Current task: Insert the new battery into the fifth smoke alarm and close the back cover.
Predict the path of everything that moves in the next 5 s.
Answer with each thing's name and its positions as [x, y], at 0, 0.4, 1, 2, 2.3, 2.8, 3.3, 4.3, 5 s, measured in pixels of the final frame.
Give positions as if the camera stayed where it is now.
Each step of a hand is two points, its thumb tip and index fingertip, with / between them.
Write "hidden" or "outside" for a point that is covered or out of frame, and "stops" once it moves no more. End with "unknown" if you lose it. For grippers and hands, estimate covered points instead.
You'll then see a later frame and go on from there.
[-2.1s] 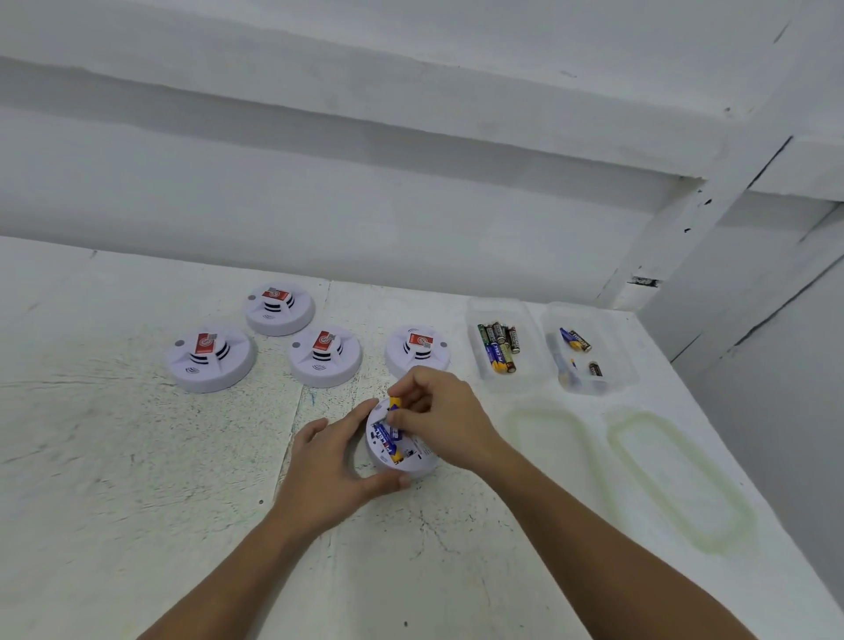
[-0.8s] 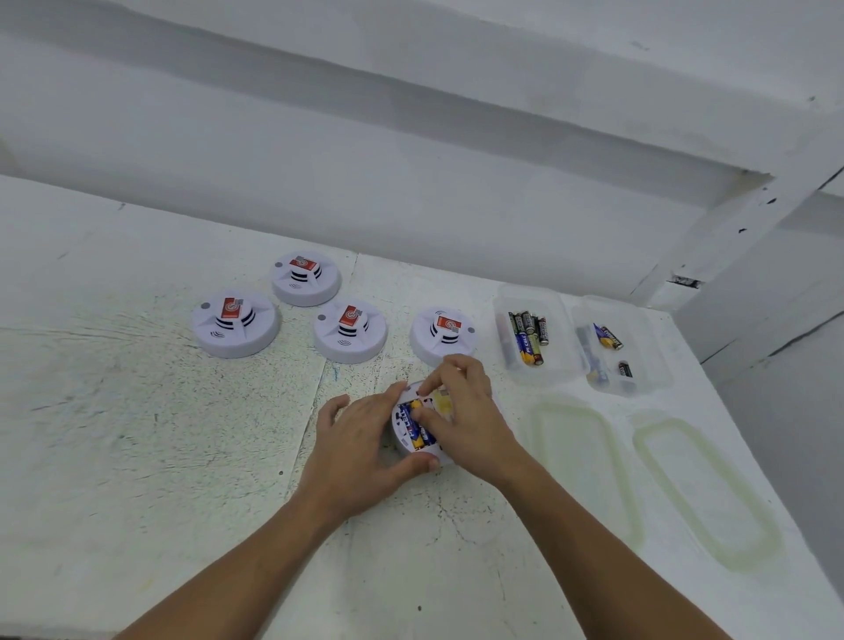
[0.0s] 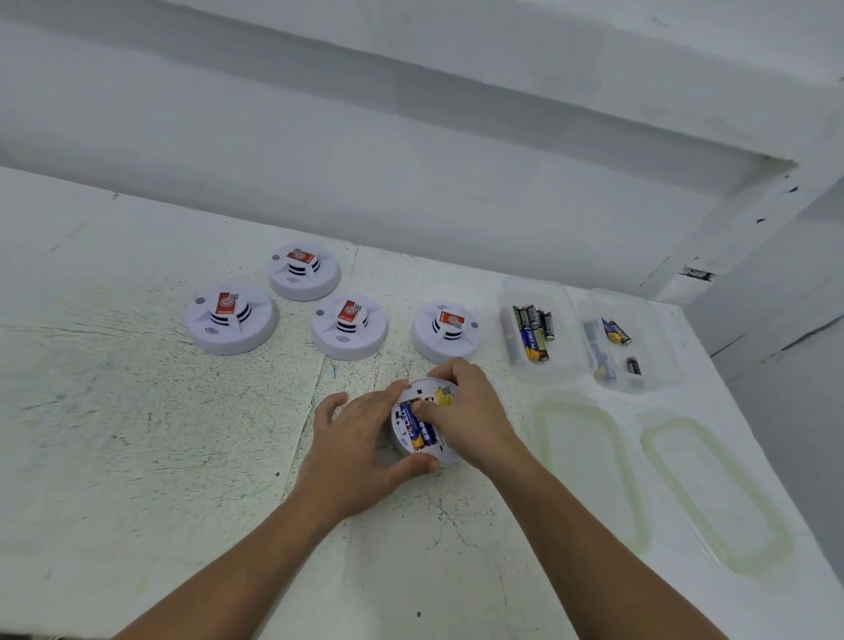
round white smoke alarm: [427, 421] [433, 424] [432, 442] [426, 446] [426, 446] [423, 444] [420, 441] [443, 435] [445, 438]
blue and yellow battery: [422, 422] [424, 424] [420, 440] hidden hidden hidden hidden hidden hidden
white round back cover: hidden hidden [477, 401] [430, 436] [423, 437] [420, 437] [419, 438] [452, 433] [452, 436]
left hand: [441, 459]/[407, 376] [446, 462]/[413, 376] [437, 492]/[415, 385] [440, 499]/[422, 389] [439, 499]/[425, 392] [439, 497]/[422, 388] [438, 503]/[421, 390] [463, 487]/[458, 392] [462, 482]/[455, 397]
right hand: [412, 400]/[430, 375] [443, 383]/[451, 363] [471, 418]/[486, 417] [446, 454]/[411, 412] [449, 450]/[405, 415] [420, 450]/[398, 419] [423, 454]/[401, 425] [445, 454]/[438, 407] [441, 471]/[460, 412]

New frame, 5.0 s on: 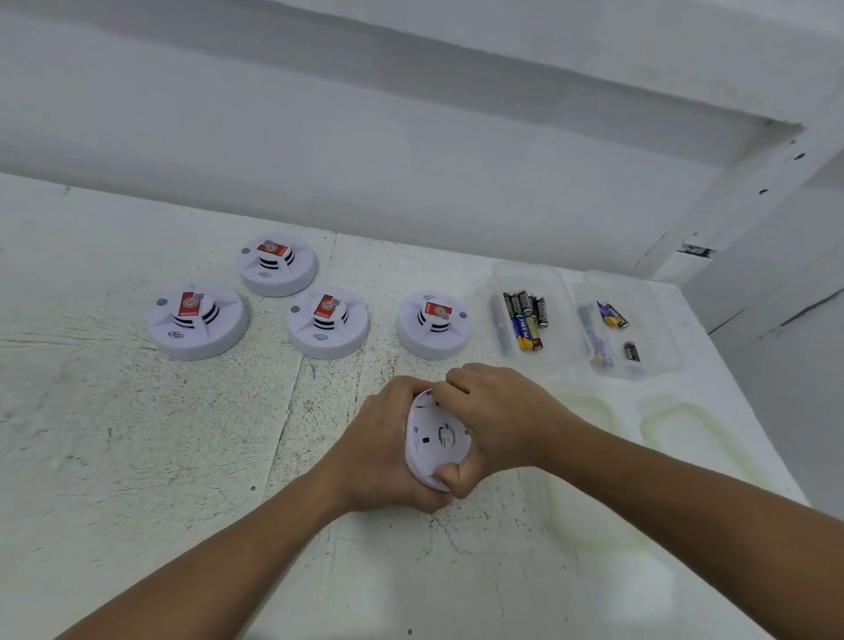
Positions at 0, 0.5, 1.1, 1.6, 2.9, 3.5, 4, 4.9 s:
round white smoke alarm: [433, 441] [433, 442] [436, 436] [450, 402] [424, 393] stops
left hand: [452, 489]/[442, 397] [453, 486]/[439, 399] [455, 490]/[439, 398] [438, 348]/[429, 435] [400, 420]/[409, 385] stops
right hand: [429, 477]/[449, 411] [426, 467]/[450, 413] [437, 456]/[448, 404] [463, 410]/[463, 382] [451, 411]/[435, 395] [454, 417]/[433, 401] stops

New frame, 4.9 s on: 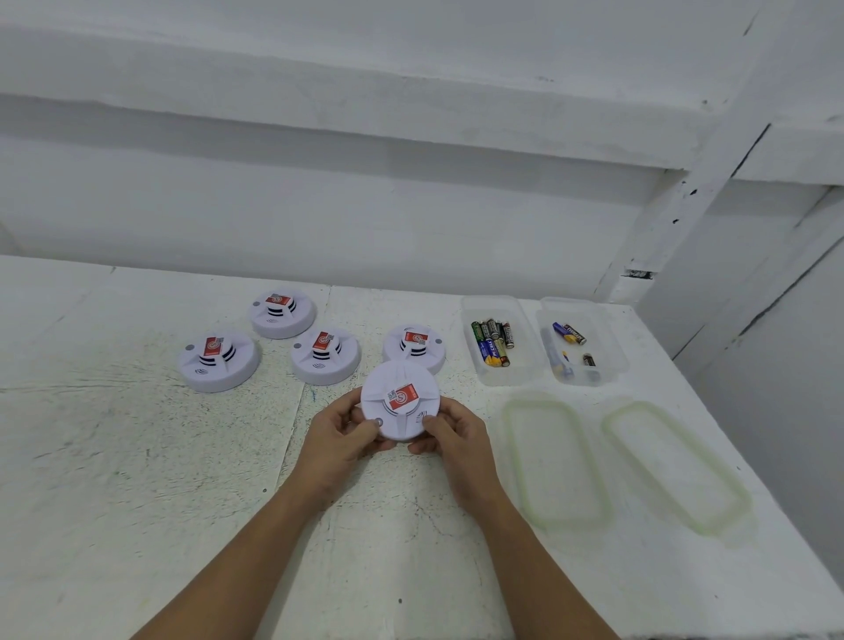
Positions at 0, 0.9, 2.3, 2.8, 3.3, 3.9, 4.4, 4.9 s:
round white smoke alarm: [400, 400] [400, 400] [399, 399] [399, 399] [400, 399] [397, 398] [368, 281] [369, 306]
left hand: [386, 424]/[390, 391] [378, 425]/[387, 391] [377, 424]/[386, 393] [378, 425]/[387, 393] [378, 424]/[385, 392] [381, 405]/[379, 377] [351, 280]/[343, 271] [353, 301]/[346, 289]
right hand: [424, 419]/[410, 406] [426, 418]/[409, 406] [425, 419]/[410, 405] [426, 418]/[410, 405] [426, 419]/[410, 405] [421, 402]/[420, 376] [374, 268]/[389, 271] [376, 293]/[399, 301]

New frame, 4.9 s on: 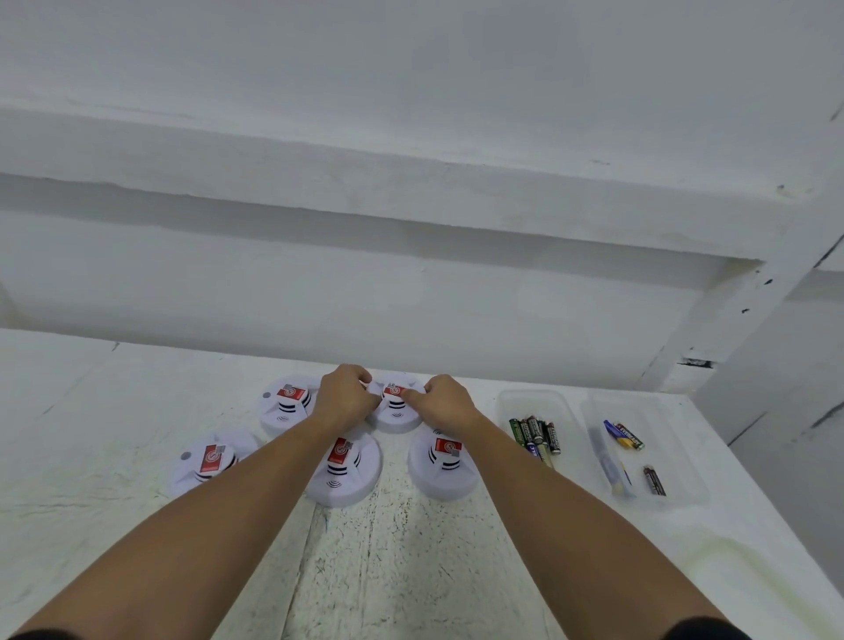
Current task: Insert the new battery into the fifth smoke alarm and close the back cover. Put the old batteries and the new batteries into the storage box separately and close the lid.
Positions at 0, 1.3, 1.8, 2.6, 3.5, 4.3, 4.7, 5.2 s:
clear green-rimmed lid: hidden outside outside [546, 432] [537, 458] [538, 457] [544, 459] [535, 457]
left hand: [376, 396]/[368, 379] [613, 622]/[559, 540] outside/[533, 549] [531, 413]/[484, 392] [532, 437]/[485, 402] [522, 435]/[501, 444] [563, 539]/[542, 458] [551, 533]/[523, 475]
right hand: [402, 389]/[431, 403] [657, 632]/[680, 620] [619, 630]/[650, 592] [580, 418]/[584, 392] [586, 459]/[593, 428] [578, 460]/[568, 467] [563, 409]/[559, 392] [547, 412]/[546, 415]

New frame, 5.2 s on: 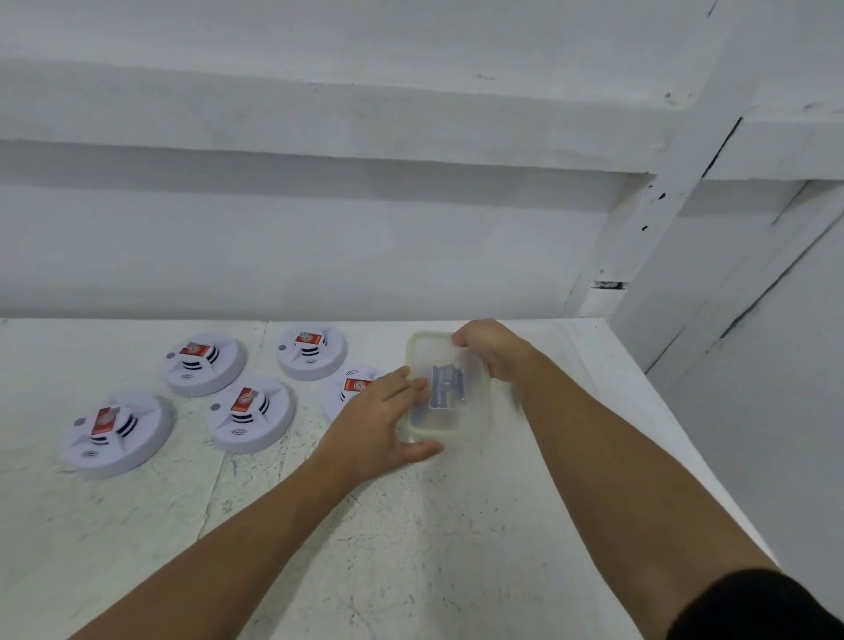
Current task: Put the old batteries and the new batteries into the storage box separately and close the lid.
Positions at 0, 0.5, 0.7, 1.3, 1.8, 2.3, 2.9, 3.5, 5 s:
clear green-rimmed lid: [662, 515] [662, 515] [662, 515] [656, 519] [673, 521] [574, 360] [561, 365] [572, 371] [568, 370]
left hand: [443, 448]/[426, 401] [465, 430]/[431, 394] [499, 440]/[479, 411] [636, 520]/[580, 468] [634, 519]/[610, 442] [545, 363]/[528, 328] [526, 365]/[525, 344] [537, 368]/[536, 360] [574, 426]/[540, 392]
right hand: [455, 342]/[455, 345] [490, 329]/[479, 314] [558, 349]/[543, 344] [676, 495]/[696, 477] [702, 509]/[716, 479] [596, 354]/[610, 349] [575, 353]/[576, 355] [583, 359]/[624, 371] [560, 332]/[552, 333]

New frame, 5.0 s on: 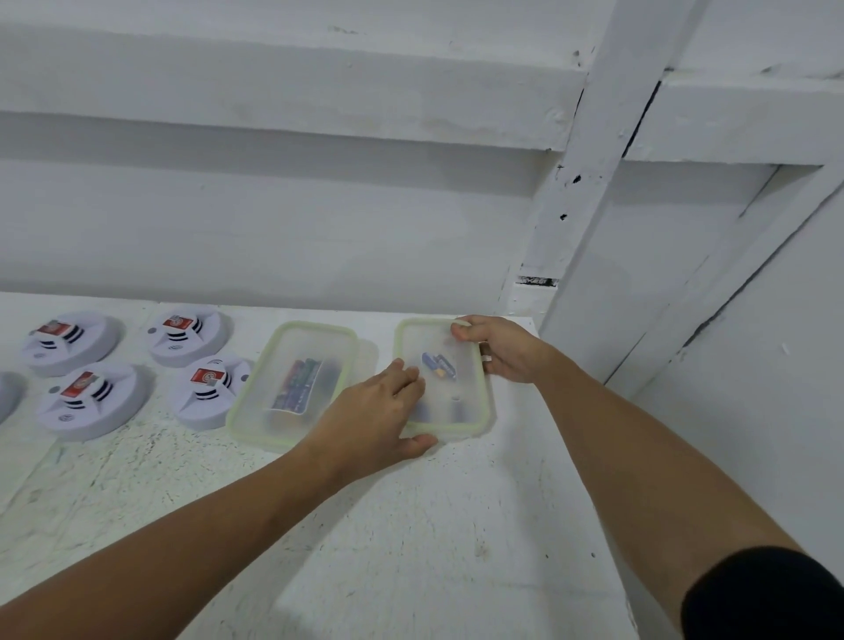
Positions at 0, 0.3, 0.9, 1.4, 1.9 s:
left hand: [427, 441]/[407, 399] [430, 434]/[403, 402] [463, 429]/[426, 382] [449, 439]/[421, 398] [419, 448]/[415, 394]

